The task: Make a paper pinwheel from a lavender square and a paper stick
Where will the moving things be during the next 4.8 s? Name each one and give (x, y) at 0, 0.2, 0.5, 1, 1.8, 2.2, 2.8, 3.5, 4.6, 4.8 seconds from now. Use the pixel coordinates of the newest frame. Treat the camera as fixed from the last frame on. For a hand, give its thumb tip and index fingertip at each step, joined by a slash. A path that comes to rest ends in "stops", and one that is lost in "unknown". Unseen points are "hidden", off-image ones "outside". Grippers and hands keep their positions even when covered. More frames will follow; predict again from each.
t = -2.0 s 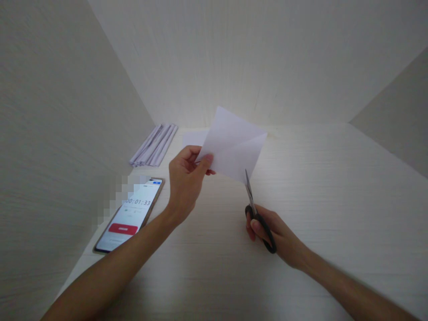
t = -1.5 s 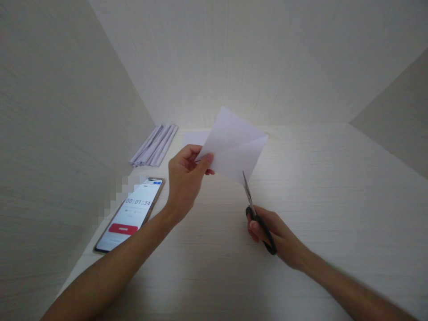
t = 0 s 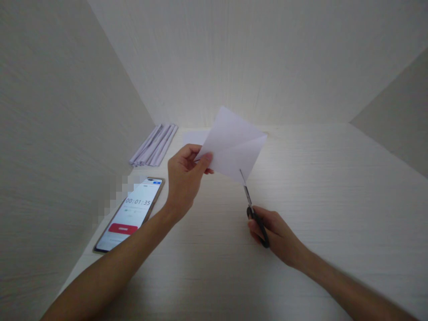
creased lavender paper square: (232, 145) (234, 146) (244, 157) (249, 161) (248, 162) (248, 162) (248, 162) (249, 160) (236, 152) (239, 158)
left hand: (214, 154)/(210, 155) (215, 156)/(211, 156) (223, 163)/(219, 163) (228, 168)/(223, 169) (228, 167)/(223, 168) (229, 167)/(223, 168) (228, 167)/(223, 168) (239, 177)/(227, 169) (220, 157)/(220, 160) (222, 160)/(221, 161)

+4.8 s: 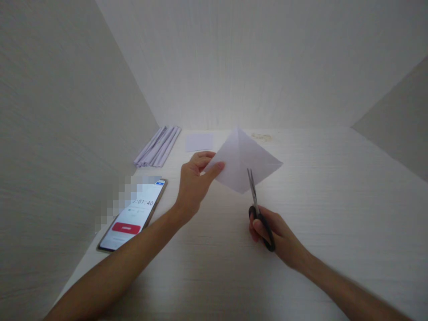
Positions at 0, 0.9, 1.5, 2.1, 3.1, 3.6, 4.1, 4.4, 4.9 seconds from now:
creased lavender paper square: (241, 161) (251, 182) (221, 155) (227, 152) stops
black-handled scissors: (257, 210) (302, 196) (262, 206) (253, 218) stops
left hand: (225, 163)/(224, 163) (251, 197)/(236, 184) (236, 178)/(237, 187) (240, 178)/(242, 180) (242, 181)/(244, 184) stops
right hand: (253, 219)/(258, 235) (262, 201)/(275, 204) (258, 213)/(254, 230) (243, 226)/(251, 239) stops

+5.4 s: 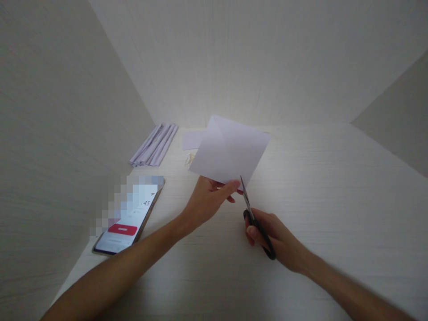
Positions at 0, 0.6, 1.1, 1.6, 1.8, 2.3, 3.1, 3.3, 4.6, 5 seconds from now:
creased lavender paper square: (229, 152) (230, 151) (229, 151) (228, 150) (228, 151) (228, 152) (230, 154) (236, 161) (238, 167) (236, 168)
left hand: (242, 181)/(243, 183) (242, 181)/(243, 183) (242, 181)/(243, 183) (242, 181)/(243, 182) (242, 181)/(243, 183) (242, 182)/(242, 183) (244, 184)/(244, 185) (247, 191)/(250, 193) (248, 196)/(253, 199) (249, 196)/(253, 199)

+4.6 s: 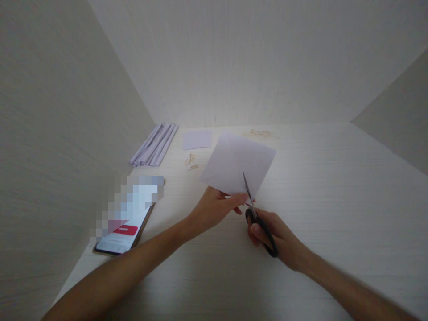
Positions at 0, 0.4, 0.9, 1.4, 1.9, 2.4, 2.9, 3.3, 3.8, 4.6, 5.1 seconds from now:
creased lavender paper square: (238, 167) (237, 168) (235, 167) (235, 167) (234, 167) (234, 168) (234, 168) (235, 167) (217, 159) (241, 182) (233, 171)
black-handled scissors: (255, 215) (255, 215) (255, 214) (253, 214) (253, 214) (252, 214) (252, 214) (252, 214) (252, 214) (285, 193) (280, 166)
left hand: (249, 195)/(254, 199) (250, 196)/(254, 199) (246, 190)/(247, 193) (241, 184)/(242, 186) (241, 183)/(241, 185) (240, 184)/(240, 191) (240, 185)/(240, 192) (240, 183)/(240, 187) (223, 168)/(226, 173) (244, 196)/(239, 199) (252, 182)/(250, 186)
right hand: (249, 225)/(255, 238) (249, 223)/(255, 236) (247, 225)/(256, 236) (247, 225)/(256, 237) (245, 224)/(256, 237) (245, 224)/(256, 237) (244, 224)/(255, 237) (245, 225)/(255, 237) (244, 226)/(255, 235) (255, 201)/(266, 200) (254, 178)/(262, 178)

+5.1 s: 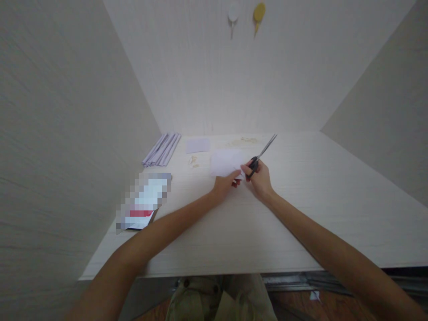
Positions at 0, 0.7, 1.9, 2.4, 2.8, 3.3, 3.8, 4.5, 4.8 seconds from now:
creased lavender paper square: (227, 163) (224, 160) (226, 160) (225, 159) (224, 159) (206, 153) stops
black-handled scissors: (259, 157) (256, 162) (256, 161) (255, 160) (255, 160) (240, 173) (238, 177) stops
left hand: (241, 170)/(239, 174) (237, 167)/(237, 173) (239, 168)/(238, 175) (237, 167)/(237, 172) (234, 165)/(235, 169) (220, 157)/(220, 157) stops
right hand: (242, 166)/(248, 167) (239, 172)/(245, 169) (239, 168)/(245, 169) (238, 168)/(245, 169) (239, 166)/(244, 169) (235, 176)/(245, 190) (232, 180)/(245, 193) stops

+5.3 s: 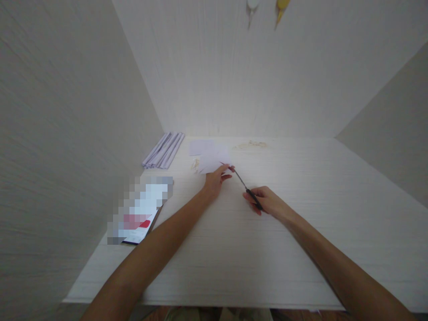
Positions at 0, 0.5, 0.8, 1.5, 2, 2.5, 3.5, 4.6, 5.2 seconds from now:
creased lavender paper square: (215, 159) (215, 159) (212, 159) (244, 166) (251, 165) (244, 167) (234, 166) (236, 167) (217, 161)
black-handled scissors: (247, 190) (248, 190) (249, 187) (266, 175) (291, 174) (286, 173) (268, 174) (270, 175) (256, 178)
left hand: (229, 165)/(229, 165) (229, 165)/(229, 165) (228, 163)/(227, 163) (245, 175)/(242, 170) (244, 178)/(242, 180) (247, 179)/(246, 175) (245, 176)/(242, 172) (247, 177)/(245, 176) (230, 164)/(231, 168)
right hand: (242, 194)/(255, 208) (241, 194)/(254, 207) (242, 191)/(253, 203) (246, 186)/(252, 181) (265, 174)/(273, 177) (262, 173)/(270, 177) (246, 185)/(254, 184) (247, 183)/(257, 184) (250, 180)/(247, 192)

